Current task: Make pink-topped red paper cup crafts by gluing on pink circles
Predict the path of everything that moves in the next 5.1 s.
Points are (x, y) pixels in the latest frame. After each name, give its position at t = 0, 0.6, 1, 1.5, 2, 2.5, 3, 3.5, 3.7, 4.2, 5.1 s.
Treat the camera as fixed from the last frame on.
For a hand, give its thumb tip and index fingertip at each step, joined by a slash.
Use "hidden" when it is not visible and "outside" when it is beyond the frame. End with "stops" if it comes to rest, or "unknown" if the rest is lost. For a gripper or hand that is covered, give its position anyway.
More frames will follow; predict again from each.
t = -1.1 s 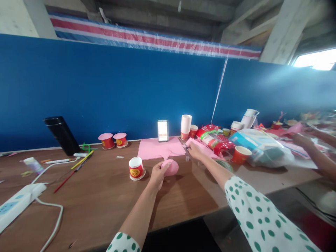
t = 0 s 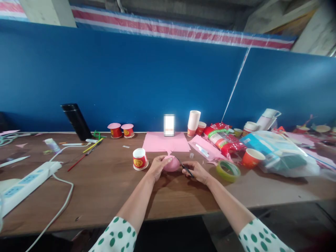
right hand: (183, 171)/(179, 166) (183, 172)/(180, 169) (184, 172)/(180, 169) (184, 172)/(180, 169) (184, 172)/(180, 168) (184, 173)/(180, 168) (184, 173)/(180, 168) (183, 171)/(181, 166) (184, 167)/(184, 160) (184, 169)/(186, 164) (184, 167)/(182, 161)

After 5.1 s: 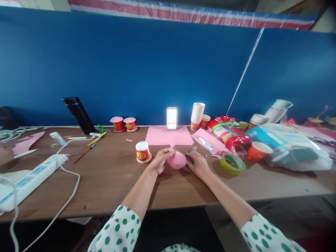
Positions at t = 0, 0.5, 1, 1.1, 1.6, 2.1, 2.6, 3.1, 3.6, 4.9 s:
pink paper circle: (177, 160) (180, 161) (180, 162) (179, 159) (181, 155) (180, 155) (181, 156) (184, 156) (181, 161) (171, 168)
left hand: (175, 153)/(174, 154) (177, 154)/(177, 149) (177, 154)/(178, 154) (175, 152)/(175, 153) (178, 155)/(177, 153) (178, 156)/(177, 154) (178, 155)/(177, 157) (179, 156)/(176, 158) (178, 155)/(177, 156) (170, 160)/(169, 155)
right hand: (187, 160)/(185, 154) (187, 160)/(187, 153) (188, 157)/(185, 156) (188, 157)/(184, 154) (185, 159)/(186, 156) (186, 158)/(187, 153) (189, 155)/(189, 149) (192, 152)/(190, 148) (188, 156)/(186, 152) (188, 157)/(186, 154)

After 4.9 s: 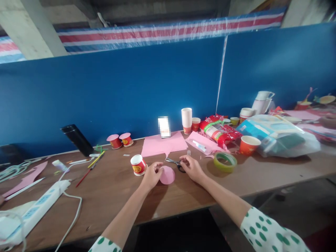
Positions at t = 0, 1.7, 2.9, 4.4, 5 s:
white glue tube: (199, 147) (177, 169) (168, 201) (165, 198) (166, 175)
left hand: (165, 168)/(164, 163) (148, 178)/(142, 166) (168, 206)/(171, 195) (165, 200)/(166, 194) (160, 191)/(157, 177)
right hand: (182, 162)/(180, 160) (178, 168)/(173, 166) (165, 192)/(161, 190) (167, 193)/(162, 192) (170, 173)/(170, 174)

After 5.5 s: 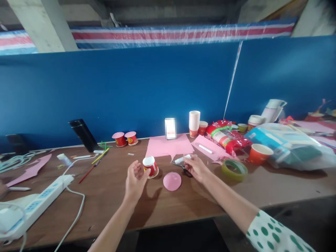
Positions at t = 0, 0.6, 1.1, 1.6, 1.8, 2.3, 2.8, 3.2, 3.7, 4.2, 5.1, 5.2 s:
white glue tube: (183, 160) (176, 159) (175, 158) (173, 159) (173, 159) (173, 159) (172, 160) (172, 161) (172, 161) (172, 162) (176, 160) (175, 159)
red paper cup with white top: (150, 167) (156, 163) (159, 166) stops
left hand: (149, 170)/(139, 162) (160, 166)/(152, 158) (163, 170)/(157, 159) unknown
right hand: (183, 158)/(185, 157) (178, 153)/(179, 159) (173, 158)/(175, 158) (170, 160)/(172, 159) (171, 160)/(171, 160) (171, 160)/(171, 160) (169, 163)/(170, 161) (169, 163)/(169, 163) (169, 163)/(170, 162) (170, 163)/(170, 164) (172, 159)/(172, 159) (171, 160)/(171, 159)

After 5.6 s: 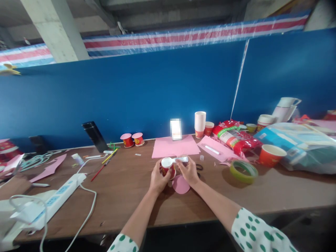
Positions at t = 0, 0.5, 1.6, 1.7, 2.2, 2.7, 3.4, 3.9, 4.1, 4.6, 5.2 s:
white glue tube: (182, 160) (182, 161) (185, 160) (185, 159) (185, 159) (184, 159) (184, 160) (187, 157) (194, 153) (204, 156) (202, 159)
right hand: (177, 160)/(178, 161) (178, 161)/(177, 161) (181, 159)/(182, 160) (182, 159)/(182, 160) (182, 158)/(182, 160) (181, 157)/(182, 161) (181, 158)/(182, 162) (185, 156)/(185, 157) (193, 153)/(193, 151) (205, 157)/(206, 156) (197, 158)/(195, 155)

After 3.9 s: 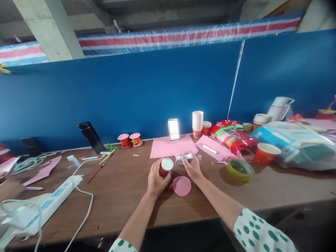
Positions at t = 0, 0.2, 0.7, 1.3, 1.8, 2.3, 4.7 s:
black-handled scissors: (180, 165) (180, 165) (180, 165) (180, 165) (180, 165) (180, 165) (194, 168)
white glue tube: (185, 157) (191, 152) (201, 155) (200, 159) stops
right hand: (183, 156)/(183, 157) (190, 153)/(191, 151) (203, 156)/(204, 155) (195, 157)/(193, 154) (184, 169)/(174, 167) (183, 162)/(182, 161) (202, 170)/(196, 167)

